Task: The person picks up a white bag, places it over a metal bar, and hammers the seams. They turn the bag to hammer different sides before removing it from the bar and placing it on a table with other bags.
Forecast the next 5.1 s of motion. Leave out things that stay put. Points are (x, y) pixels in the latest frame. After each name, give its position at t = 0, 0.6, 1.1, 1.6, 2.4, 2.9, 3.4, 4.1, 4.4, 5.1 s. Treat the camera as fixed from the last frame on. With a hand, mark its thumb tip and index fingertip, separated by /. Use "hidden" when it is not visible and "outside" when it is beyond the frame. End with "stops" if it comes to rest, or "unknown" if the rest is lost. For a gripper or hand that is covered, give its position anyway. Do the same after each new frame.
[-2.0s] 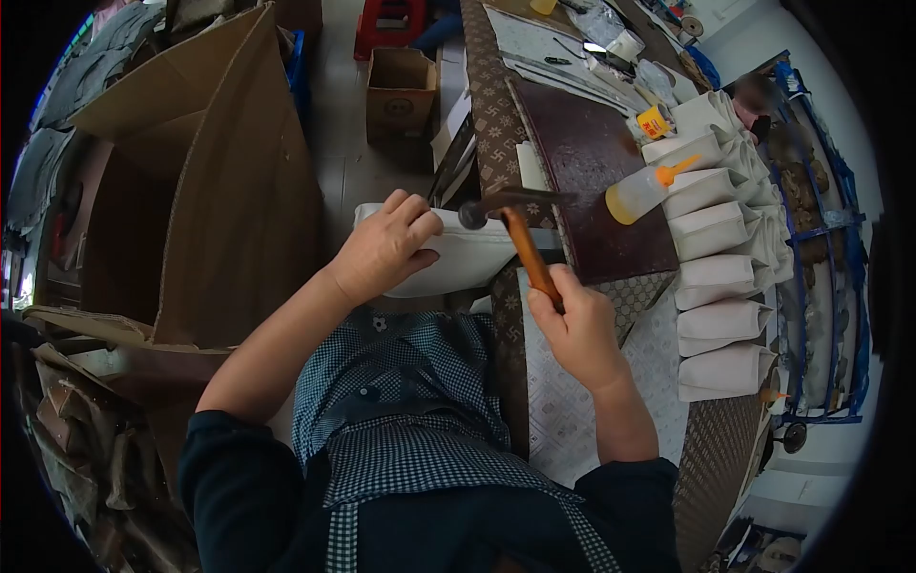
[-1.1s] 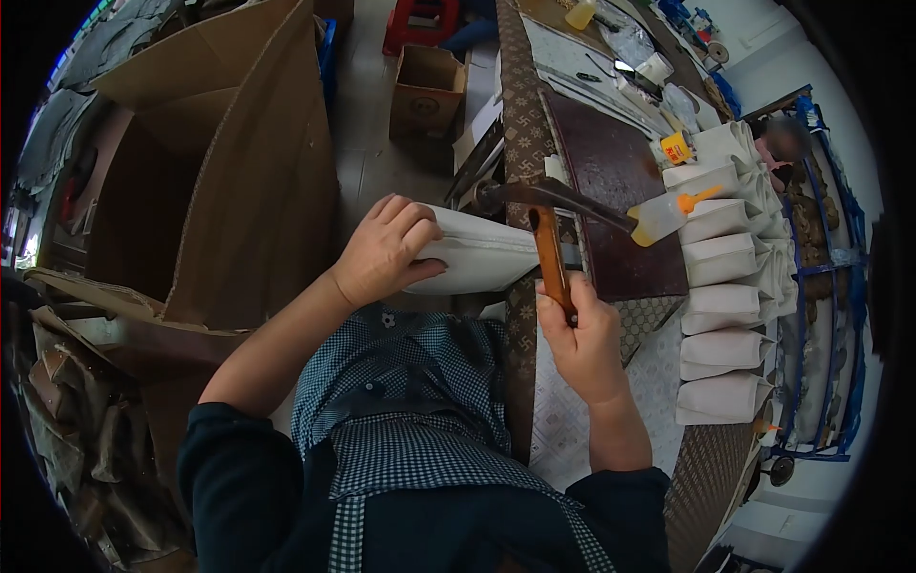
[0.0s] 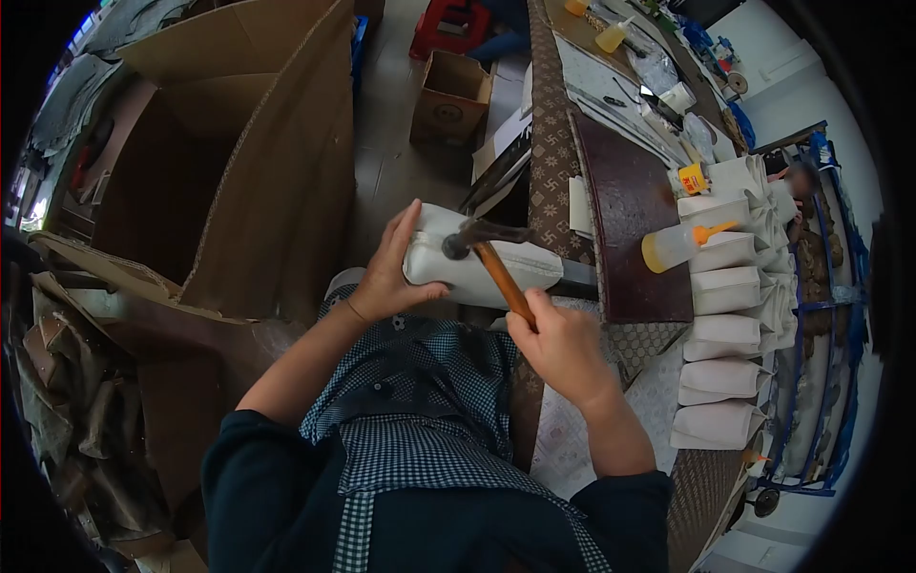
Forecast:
wooden-handled hammer: (492, 262) (462, 254) (561, 281) (605, 293) (635, 308) stops
white bag: (475, 261) (481, 268) (465, 263) (443, 265) (314, 262) (368, 262) (710, 428) (730, 493) stops
white bag: (716, 425) (716, 425) (716, 425) (716, 425) (716, 425) (716, 425) (716, 425) (716, 423) (705, 453) (372, 318)
left hand: (451, 300)/(414, 197) (460, 302)/(407, 203) (453, 310)/(408, 204) (453, 302)/(408, 199) (417, 284)/(354, 180) (520, 335)/(460, 202) (566, 363)/(543, 229) (550, 394)/(536, 275) (552, 404)/(545, 286) (328, 400)/(269, 259)
right hand: (513, 317)/(527, 306) (487, 302)/(502, 286) (573, 328)/(584, 326) (607, 337)/(615, 335) (563, 365)/(570, 344) (555, 463)/(543, 446) (789, 503)/(787, 496) (732, 447)/(738, 445) (768, 471)/(769, 474) (540, 331)/(529, 344)

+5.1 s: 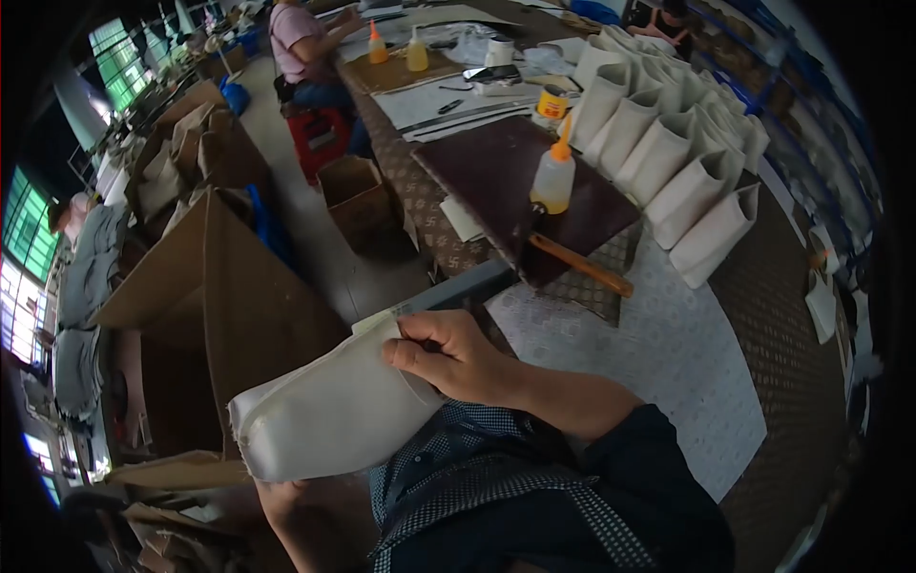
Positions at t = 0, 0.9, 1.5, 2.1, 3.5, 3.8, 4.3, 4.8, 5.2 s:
white bag: (338, 407) (417, 328) (422, 322) (431, 318) (432, 315) (431, 317) (429, 318) (423, 320) (417, 317)
small metal awl: hidden (493, 294) (500, 301) (502, 300) (469, 255) (468, 264) (455, 270) (588, 228) hidden
left hand: (318, 468)/(259, 406) (374, 364)/(337, 315) (388, 343)/(373, 316) (390, 336)/(393, 309) (402, 328)/(414, 302) (420, 318)/(435, 292) (427, 317)/(443, 288) (445, 309)/(466, 276) (445, 304)/(465, 279)
right hand: (384, 356)/(401, 367) (463, 293)/(470, 302) (474, 293)/(472, 303) (478, 289)/(474, 300) (479, 185)/(480, 226) (487, 190)/(484, 231) (452, 218)/(457, 251) (557, 219)/(567, 229) (570, 267)/(579, 254)

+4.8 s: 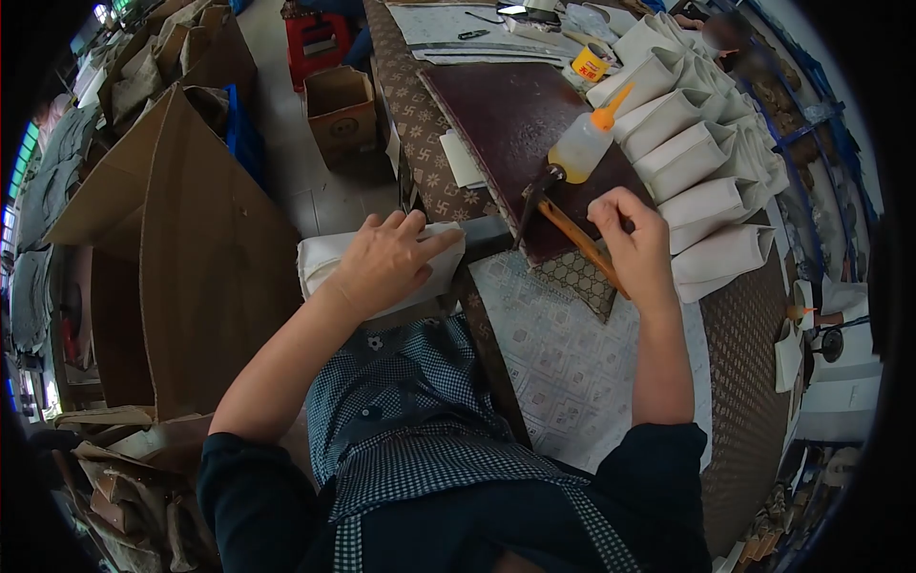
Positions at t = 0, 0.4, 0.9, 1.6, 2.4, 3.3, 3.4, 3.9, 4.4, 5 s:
wooden-handled hammer: (567, 229) (563, 223) (517, 254) (486, 256) (460, 256) (431, 265) (430, 262) (411, 247) (401, 253) (392, 267)
white bag: (394, 266) (385, 266) (382, 268) (380, 269) (376, 273) (382, 276) (384, 278) (383, 273) (375, 285) (376, 279)
left hand: (425, 266)/(459, 232) (426, 261)/(457, 235) (423, 261)/(437, 240) (412, 262)/(420, 245) (387, 276)/(385, 254) (358, 288)/(347, 262) (361, 288)/(352, 260) (359, 286)/(344, 262) (349, 289)/(333, 269) (354, 310)/(328, 270)
right hand: (593, 201)/(597, 213) (579, 250)/(592, 239) (533, 292)/(541, 288) (497, 293)/(511, 293) (476, 295)/(490, 286) (455, 302)/(470, 291) (456, 298)/(471, 290) (432, 297)/(450, 289) (422, 298)/(441, 294) (418, 302)/(434, 290)

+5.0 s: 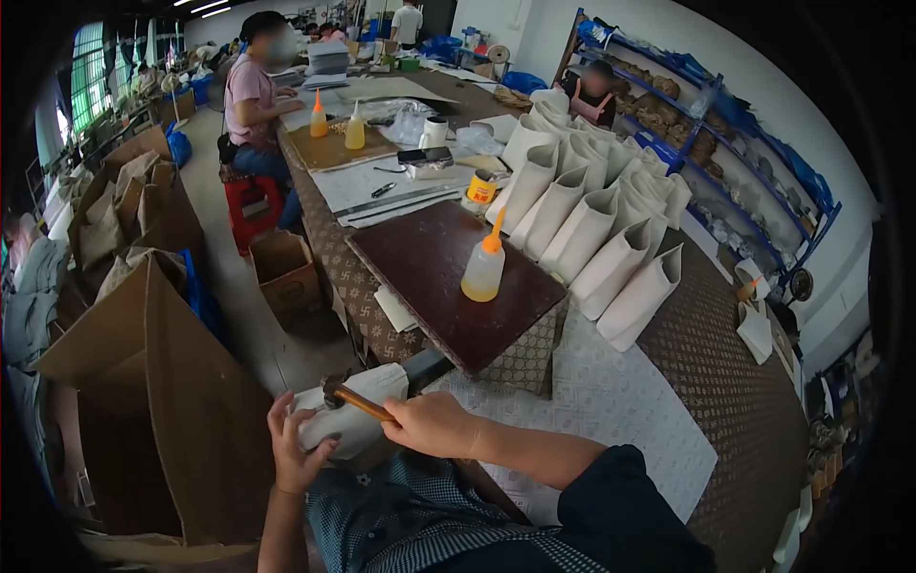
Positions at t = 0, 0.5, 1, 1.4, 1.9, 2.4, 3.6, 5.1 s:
wooden-handled hammer: (361, 403) (368, 400) (369, 402) (388, 388) (389, 389) (371, 396) (332, 414) (474, 366)
left hand: (340, 442)/(312, 414) (341, 438)/(314, 417) (341, 437)/(315, 417) (340, 436)/(316, 417) (340, 436)/(314, 418) (342, 434)/(309, 418) (357, 450)/(285, 403) (346, 443)/(280, 405)
right hand: (387, 424)/(396, 413) (393, 426)/(406, 415) (394, 427)/(407, 418) (397, 423)/(414, 421) (394, 422)/(409, 416) (384, 427)/(397, 417) (342, 445)/(351, 432) (501, 383)/(512, 377)

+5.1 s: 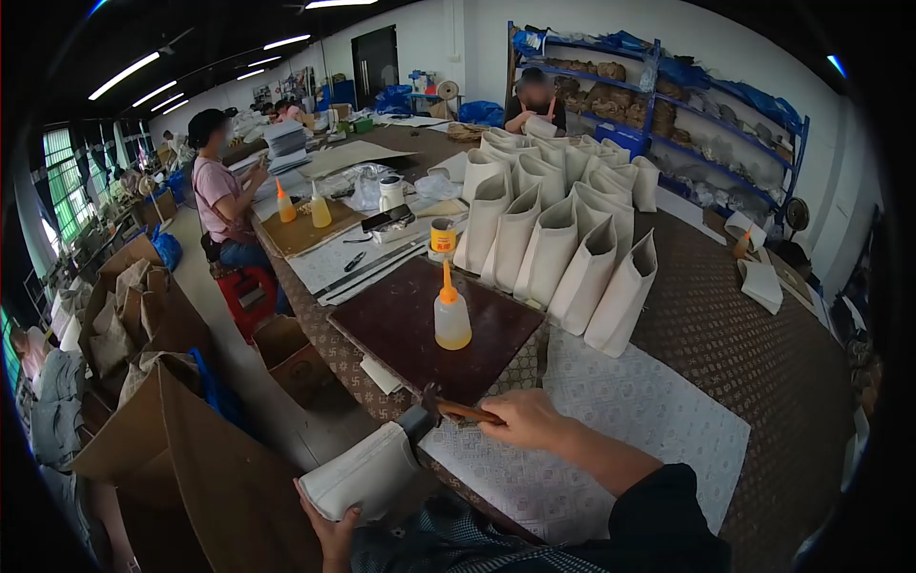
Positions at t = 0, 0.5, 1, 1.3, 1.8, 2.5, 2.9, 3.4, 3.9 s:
wooden-handled hammer: (461, 411) (481, 390) (496, 389) stops
white bag: (364, 476) (368, 478) (343, 509) (345, 517) (340, 492) (363, 477) (358, 479) stops
left hand: (354, 502)/(293, 477) (359, 508)/(304, 472) (275, 508)/(284, 483) (268, 511)/(295, 501) (272, 507)/(298, 501) (337, 500)/(293, 472) (338, 509)/(300, 480) (330, 510)/(303, 489) (329, 512)/(305, 493)
right hand: (483, 424)/(493, 416) (495, 396)/(498, 380) (409, 461)/(398, 449) (403, 478)/(377, 460) (380, 447)/(383, 455) (392, 440)/(392, 453) stops

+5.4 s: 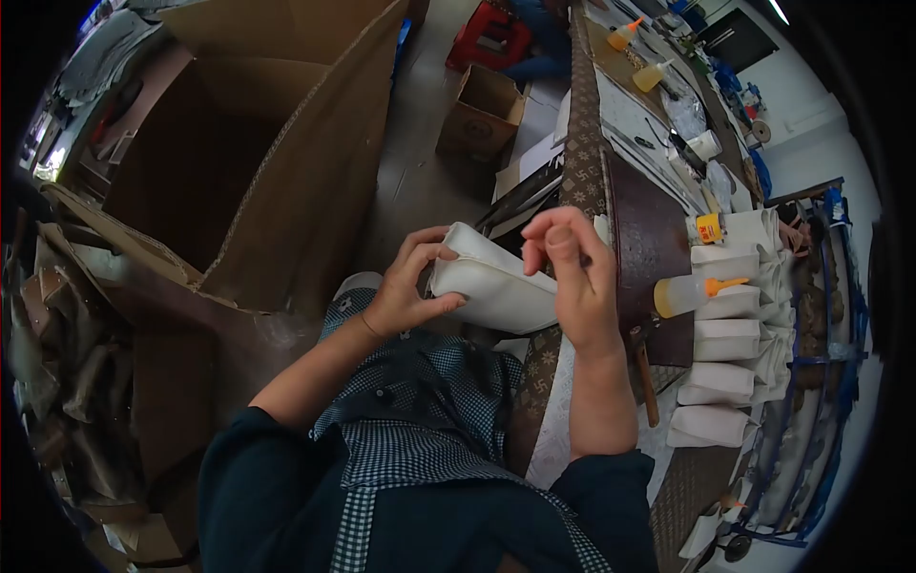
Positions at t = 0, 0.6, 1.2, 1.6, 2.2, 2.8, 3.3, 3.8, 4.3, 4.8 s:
white bag: (495, 284) (474, 283) (483, 283) (496, 281) (489, 284) (509, 286) (512, 287) (512, 289) (532, 302) (530, 303)
small metal awl: hidden (464, 230) (477, 262) (580, 272) (478, 249) (600, 320) (561, 295) (570, 297) (628, 354) (683, 391)
left hand: (464, 306)/(452, 257) (461, 305)/(449, 257) (462, 301)/(459, 260) (461, 296)/(458, 255) (463, 299)/(455, 257) (470, 294)/(478, 265) (478, 300)/(493, 280) (478, 298)/(499, 281) (503, 304)/(546, 295) (527, 313)/(574, 304)
right hand: (556, 227)/(529, 236) (468, 178)/(451, 214) (496, 204)/(484, 235) (644, 205)/(614, 233) (502, 175)/(484, 211) (657, 281)/(632, 302) (626, 240)/(593, 263) (601, 262)/(574, 277) (673, 329)/(643, 336) (675, 365)/(670, 364)

